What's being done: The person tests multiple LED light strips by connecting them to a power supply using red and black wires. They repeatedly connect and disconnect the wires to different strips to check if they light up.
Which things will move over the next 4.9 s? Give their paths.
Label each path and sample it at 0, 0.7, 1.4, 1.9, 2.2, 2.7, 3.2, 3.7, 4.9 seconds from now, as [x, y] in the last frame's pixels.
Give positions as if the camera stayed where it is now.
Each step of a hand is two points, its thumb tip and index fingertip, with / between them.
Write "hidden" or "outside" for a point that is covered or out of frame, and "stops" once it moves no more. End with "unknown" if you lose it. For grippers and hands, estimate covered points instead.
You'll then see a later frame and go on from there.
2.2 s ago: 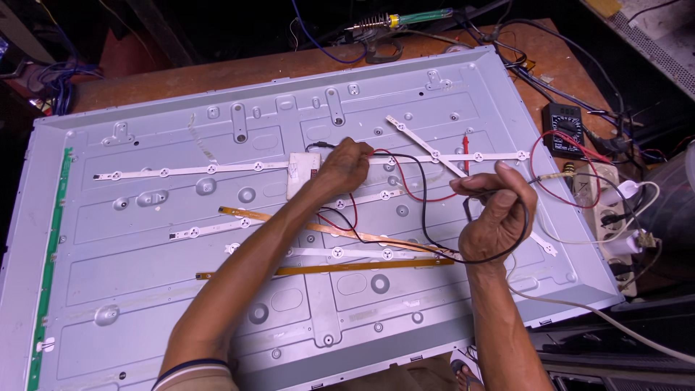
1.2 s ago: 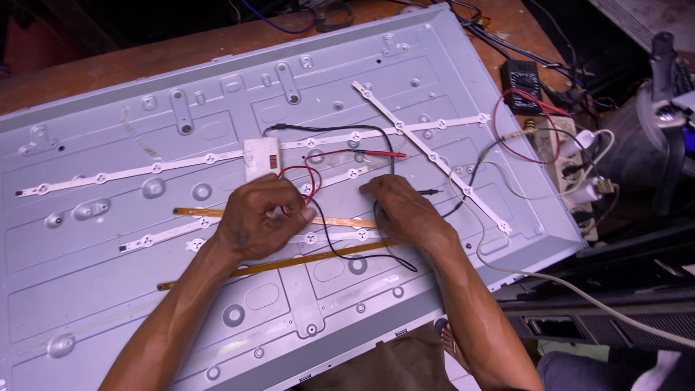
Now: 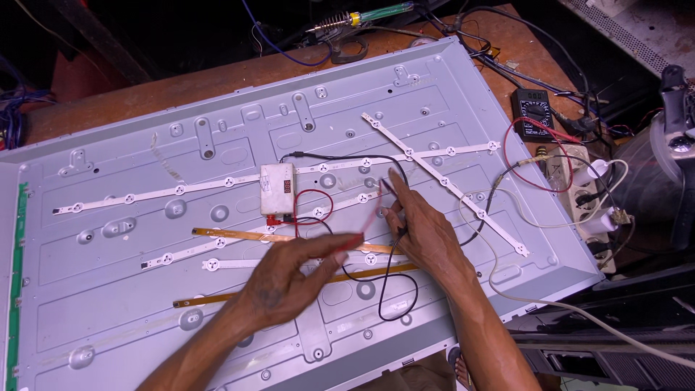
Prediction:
red test probe: [345, 245] [470, 162] [391, 204] [370, 212] [399, 183] [413, 180] [382, 217] [347, 259] [325, 261]
black test probe: [391, 190] [439, 192] [398, 233] [395, 236] [434, 213] [440, 197] hidden hidden hidden
long two-piece LED strip joined by a red wire: [353, 268] [332, 274] [288, 266] [372, 241] [377, 254] [376, 235] [328, 168] [333, 97] [275, 104]
left hand: [343, 255]/[360, 235] [294, 290]/[305, 268] [270, 257]/[255, 261] [308, 274]/[291, 265] [328, 260]/[331, 265] [300, 233]/[305, 242] [306, 189]/[321, 186] [334, 121]/[345, 105] [282, 136]/[281, 122]
right hand: [389, 215]/[393, 171] [489, 190]/[484, 189] [371, 239]/[374, 209] [367, 230]/[353, 217] [419, 194]/[396, 177] [423, 173]/[403, 172] [389, 172]/[381, 169] [326, 268]/[325, 272] [300, 268]/[298, 262]

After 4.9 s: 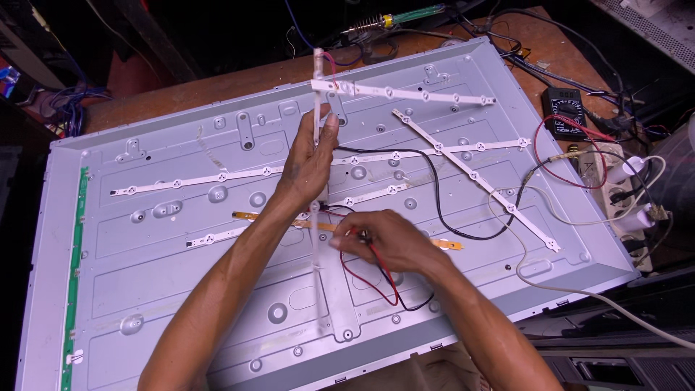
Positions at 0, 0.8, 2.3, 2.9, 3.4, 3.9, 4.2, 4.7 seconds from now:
red test probe: [364, 236] [400, 131] [425, 120] [390, 197] [388, 197] [388, 196] [382, 198] [381, 199]
black test probe: hidden [419, 184] [429, 126] [403, 202] [402, 201] [401, 206] [394, 208] [391, 205]
long two-piece LED strip joined by a red wire: [323, 89] [348, 36] [397, 137] [335, 127] [334, 124] [334, 123] [328, 124] [322, 124]
left hand: [330, 117]/[325, 107] [299, 63]/[334, 84] [395, 256]/[384, 229] [358, 182]/[353, 141] [359, 178]/[353, 136] [359, 174]/[352, 135] [354, 175]/[346, 136] [348, 176]/[341, 139]
right hand: [338, 243]/[337, 238] [387, 153]/[384, 142] [410, 103]/[395, 102] [372, 207]/[365, 198] [368, 218]/[366, 206] [370, 215]/[367, 203] [364, 214]/[362, 203] [356, 215]/[356, 204]

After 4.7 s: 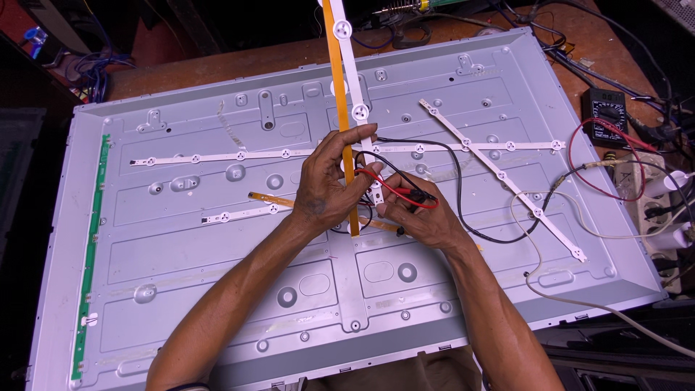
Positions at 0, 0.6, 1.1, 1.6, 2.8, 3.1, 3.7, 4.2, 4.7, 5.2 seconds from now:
red test probe: [404, 192] [406, 194] [413, 162] [444, 115] [430, 201] [421, 177] [415, 182] [416, 185] [413, 188] [400, 185]
black test probe: [414, 200] [415, 201] [435, 179] [462, 149] [465, 209] [446, 189] [435, 196] [436, 199] [433, 199] [418, 196]
long two-piece LED strip joined by a red wire: [352, 109] [352, 111] [369, 112] [451, 110] [362, 113] [362, 139] [346, 155] [344, 156] [341, 160] [337, 161]
left hand: [375, 166]/[371, 126] [375, 169]/[370, 130] [381, 193]/[386, 156] [365, 243]/[370, 222] [304, 77]/[283, 52] [315, 90]/[293, 66] [271, 104]/[270, 80] [269, 105]/[270, 81] [273, 112]/[272, 89] [283, 123]/[288, 109]
right hand: [377, 207]/[377, 195] [379, 205]/[377, 195] [409, 176]/[401, 163] [444, 119]/[431, 122] [428, 213]/[457, 223] [401, 186]/[402, 193] [398, 187]/[404, 203] [400, 189]/[404, 205] [394, 189]/[403, 207] [383, 192]/[385, 203]

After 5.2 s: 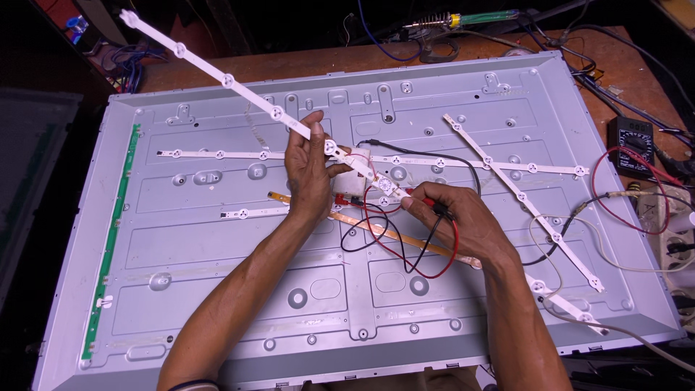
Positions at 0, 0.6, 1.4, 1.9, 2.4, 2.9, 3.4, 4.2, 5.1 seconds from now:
red test probe: [424, 199] [425, 180] [470, 138] [460, 192] [457, 187] [376, 198] [322, 223] [326, 293] [325, 291]
black test probe: [441, 211] [448, 210] [475, 170] [460, 201] [446, 210] [376, 239] [310, 258] [274, 281] [273, 281]
long two-piece LED strip joined by a red wire: [364, 169] [370, 141] [484, 89] [463, 146] [492, 171] stops
left hand: [314, 128]/[319, 115] [359, 136]/[348, 74] [403, 205]/[409, 193] [395, 226]/[404, 223] [421, 216]/[425, 207] [363, 249]/[362, 212] [328, 263]/[325, 233] [283, 290]/[280, 290] [281, 287]/[282, 288]
right hand: [406, 203]/[407, 215] [411, 192]/[410, 199] [453, 132]/[448, 129] [430, 181]/[444, 185] [438, 199]/[439, 183] [356, 238]/[361, 200] [313, 264]/[309, 233] [320, 295]/[317, 297] [315, 296]/[312, 297]

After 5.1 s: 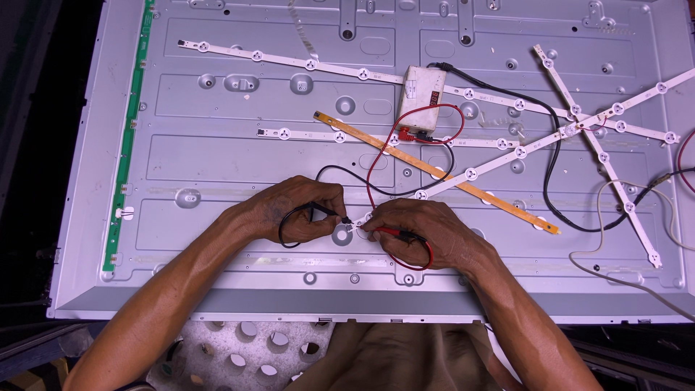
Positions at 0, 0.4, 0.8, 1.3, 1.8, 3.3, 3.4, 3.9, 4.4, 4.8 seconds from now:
red test probe: [387, 230] [385, 232] [380, 247] [364, 243] [365, 245] [396, 239] [399, 237] [404, 241] [423, 234] [486, 169]
black test probe: [329, 212] [331, 212] [344, 208] [341, 207] [346, 208] [358, 211] [356, 207] stops
left hand: [338, 219]/[337, 221] [337, 224]/[335, 223] [350, 221]/[348, 222] [351, 216]/[352, 224] [351, 214]/[355, 219] [368, 218]/[363, 221] [370, 217]/[365, 221] [378, 217]/[371, 220] [371, 215]/[367, 220] [368, 216]/[363, 222]
right hand: [377, 234]/[368, 235] [376, 238]/[369, 236] [373, 246]/[379, 254] [382, 257]/[359, 238] [374, 249]/[369, 243] [391, 236]/[398, 246] [393, 236]/[398, 249] [398, 238]/[407, 255] [415, 233]/[407, 238] [486, 190]/[470, 176]

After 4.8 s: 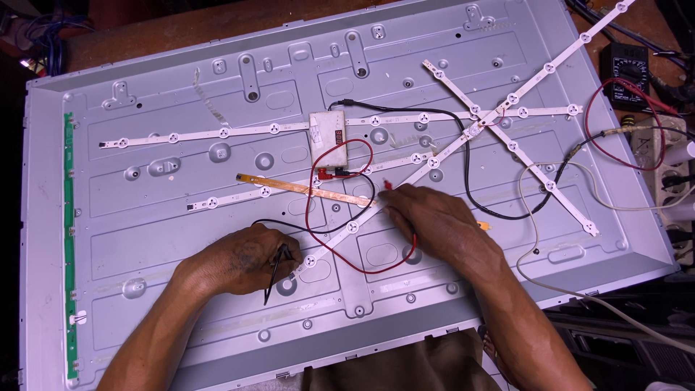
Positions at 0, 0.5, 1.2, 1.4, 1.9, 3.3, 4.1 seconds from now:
red test probe: [392, 193] [395, 183] [387, 183] [381, 185] [459, 147] [373, 190] [364, 194]
black test probe: [279, 256] [304, 234] [366, 211] [352, 221] [316, 220] [277, 175] [328, 201]
long two-piece LED strip joined by a red wire: [480, 124] [484, 124] [491, 135] [498, 139] [479, 119] [448, 173] [448, 173]
short orange-backed LED strip: [361, 201] [361, 201] [361, 201] [361, 201] hidden [349, 205] [348, 211]
left hand: [293, 266]/[293, 273] [322, 239]/[332, 247] [377, 217]/[378, 200] [367, 214]/[372, 210] [346, 223]/[355, 226] [295, 179]/[299, 168] [333, 210]/[336, 203]
right hand: [395, 214]/[382, 202] [401, 212]/[389, 193] [391, 207]/[390, 205] [381, 211]/[378, 205] [428, 160]/[438, 144] [382, 213]/[370, 203] [373, 213]/[367, 212]

